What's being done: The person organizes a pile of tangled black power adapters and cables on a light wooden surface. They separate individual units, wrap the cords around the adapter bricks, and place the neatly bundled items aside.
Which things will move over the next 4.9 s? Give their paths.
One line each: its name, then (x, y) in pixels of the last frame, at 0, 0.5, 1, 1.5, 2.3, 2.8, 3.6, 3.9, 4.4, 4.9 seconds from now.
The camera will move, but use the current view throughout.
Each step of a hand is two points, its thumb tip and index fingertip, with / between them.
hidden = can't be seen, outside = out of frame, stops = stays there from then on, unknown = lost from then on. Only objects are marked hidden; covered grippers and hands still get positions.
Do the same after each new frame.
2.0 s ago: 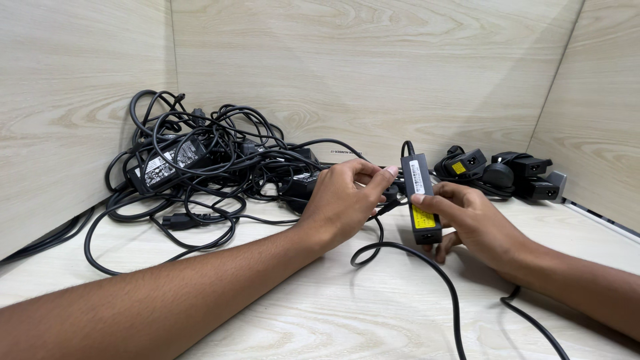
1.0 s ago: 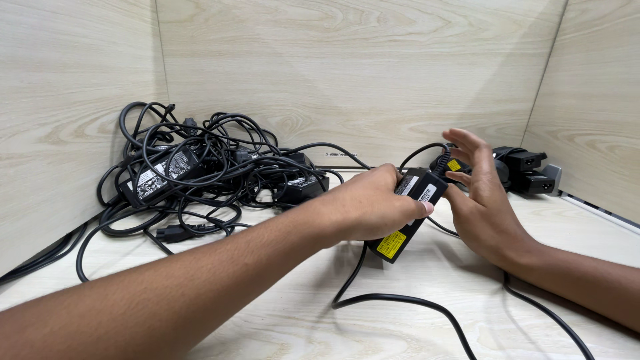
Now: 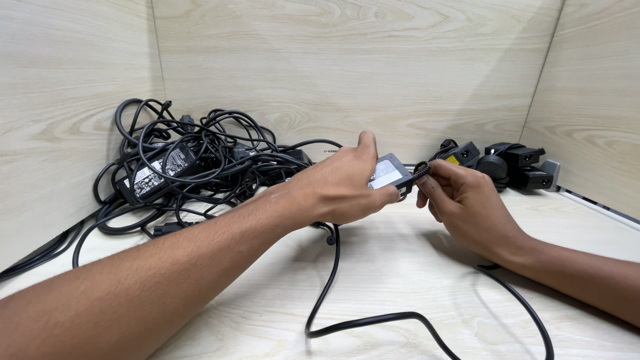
black power adapter with yellow sticker and cord: (378, 182) (353, 183) (353, 204) (369, 225) (379, 210) (373, 201) (361, 194) (362, 193) (361, 195) (350, 187)
left hand: (393, 192)/(367, 160) (359, 198)/(358, 161) (362, 232)/(361, 190) (372, 253)/(373, 216) (390, 238)/(399, 169) (390, 221)/(389, 174) (379, 213)/(370, 158) (380, 212)/(371, 165) (377, 214)/(368, 162) (371, 202)/(363, 166)
right hand: (418, 182)/(423, 201) (397, 214)/(397, 217) (410, 228)/(402, 224) (413, 210)/(417, 199) (423, 225)/(395, 207) (405, 216)/(410, 228) (390, 217)/(398, 235) (389, 218)/(399, 236) (389, 219)/(400, 239) (391, 222)/(395, 232)

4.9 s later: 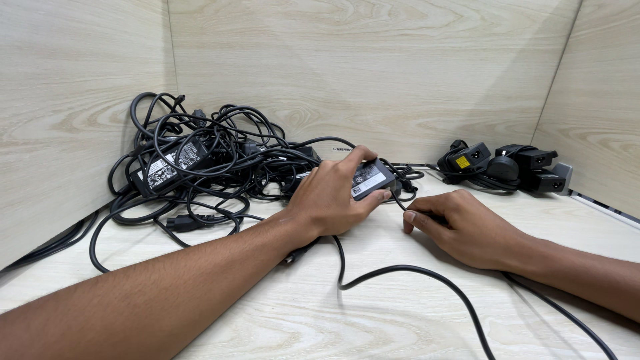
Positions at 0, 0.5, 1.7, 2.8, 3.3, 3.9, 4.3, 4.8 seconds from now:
black power adapter with yellow sticker and cord: (361, 183) (358, 186) (368, 202) (375, 199) (366, 186) (354, 179) (354, 184) (361, 191)
left hand: (382, 198)/(374, 162) (370, 203)/(367, 173) (401, 227)/(365, 217) (396, 224)/(384, 183) (385, 202)/(375, 166) (370, 195)/(354, 163) (376, 204)/(348, 180) (394, 211)/(357, 205)
right hand: (402, 219)/(404, 229) (406, 248)/(407, 260) (408, 167)/(403, 181) (403, 198)/(386, 185) (393, 201)/(405, 221) (392, 219)/(397, 229) (396, 201)/(398, 210) (404, 192)/(391, 184)

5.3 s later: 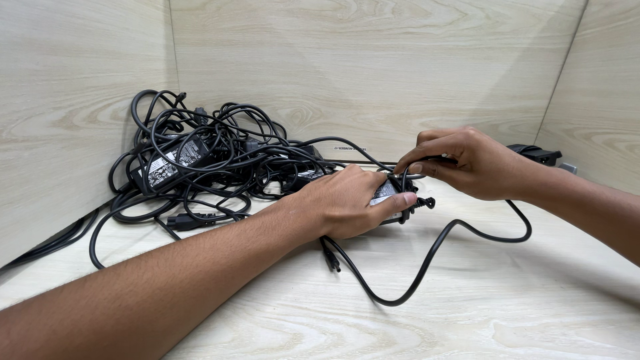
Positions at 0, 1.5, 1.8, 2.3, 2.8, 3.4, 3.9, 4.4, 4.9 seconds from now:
black power adapter with yellow sticker and cord: (380, 204) (386, 202) (364, 185) (353, 181) (366, 198) (389, 187) (370, 171) (370, 185) (371, 191)
left hand: (412, 200)/(378, 214) (410, 180)/(378, 208) (404, 197)/(357, 209) (380, 182)/(345, 168) (380, 223)/(361, 185) (399, 215)/(389, 182) (383, 200)/(362, 165) (378, 218)/(355, 145) (370, 218)/(360, 155)
right hand: (414, 176)/(400, 172) (410, 169)/(400, 169) (413, 163)/(423, 163) (400, 193)/(401, 187) (411, 168)/(411, 174) (415, 179)/(423, 201) (396, 213)/(395, 218) (402, 230)/(395, 229) (409, 216)/(405, 220)

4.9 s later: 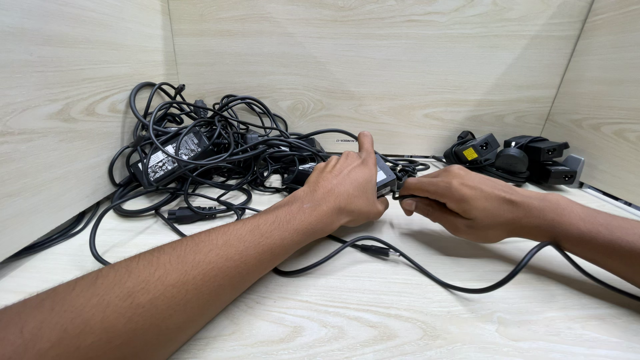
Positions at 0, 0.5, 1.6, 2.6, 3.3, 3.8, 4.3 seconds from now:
black power adapter with yellow sticker and cord: (370, 181) (373, 191) (397, 206) (397, 189) (385, 176) (371, 180) (365, 179)
left hand: (369, 208)/(359, 146) (367, 220)/(368, 173) (398, 233)/(396, 205) (397, 205)/(403, 157) (381, 196)/(375, 130) (393, 200)/(363, 145) (389, 190)/(370, 168)
right hand: (408, 206)/(404, 210) (411, 195)/(407, 187) (417, 164)/(416, 168) (417, 196)/(412, 201) (402, 200)/(403, 209) (394, 204)/(403, 212) (439, 184)/(439, 185)

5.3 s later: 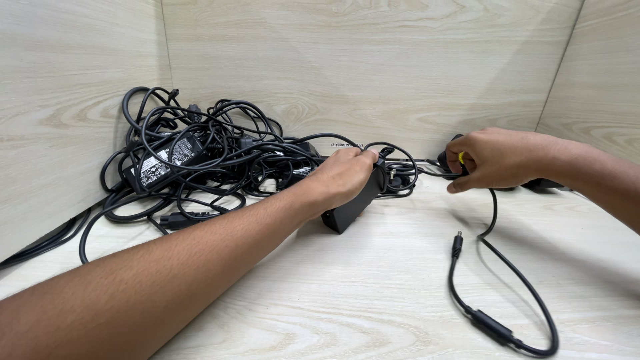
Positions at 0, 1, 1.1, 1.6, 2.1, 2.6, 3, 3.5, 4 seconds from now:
black power adapter with yellow sticker and cord: (354, 198) (355, 192) (356, 192) (362, 183) (391, 181) (391, 179) stops
left hand: (371, 155)/(364, 172) (359, 151)/(364, 175) (359, 149)/(366, 178) (361, 142)/(347, 161) (395, 142)/(376, 160) (401, 147)/(368, 132) (400, 146)/(370, 155) (396, 141)/(379, 159) (388, 144)/(375, 159)
right hand: (448, 196)/(466, 177) (479, 210)/(467, 207) (471, 203)/(461, 202) (381, 190)/(392, 173) (389, 206)/(403, 152) (383, 207)/(401, 147) (382, 209)/(399, 145) (395, 202)/(397, 147) (409, 193)/(394, 154)

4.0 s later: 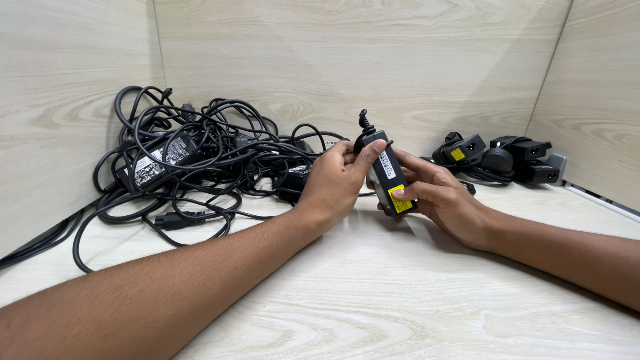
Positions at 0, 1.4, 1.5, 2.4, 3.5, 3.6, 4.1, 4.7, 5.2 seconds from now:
black power adapter with yellow sticker and cord: (388, 175) (413, 180) (413, 180) (403, 173) (417, 179) (419, 181) (408, 180) (409, 179) (418, 180)
left hand: (382, 142)/(369, 158) (385, 156)/(382, 166) (385, 158)/(378, 167) (386, 148)/(374, 154) (401, 159)/(382, 137) (406, 160)/(386, 135) (404, 162)/(378, 148) (405, 167)/(387, 151) (406, 167)/(395, 140)
right hand: (402, 192)/(387, 153) (413, 203)/(385, 184) (416, 201)/(383, 178) (379, 199)/(399, 185) (425, 215)/(408, 192) (431, 217)/(412, 197) (402, 205)/(391, 193) (404, 207)/(401, 203) (419, 204)/(392, 197)

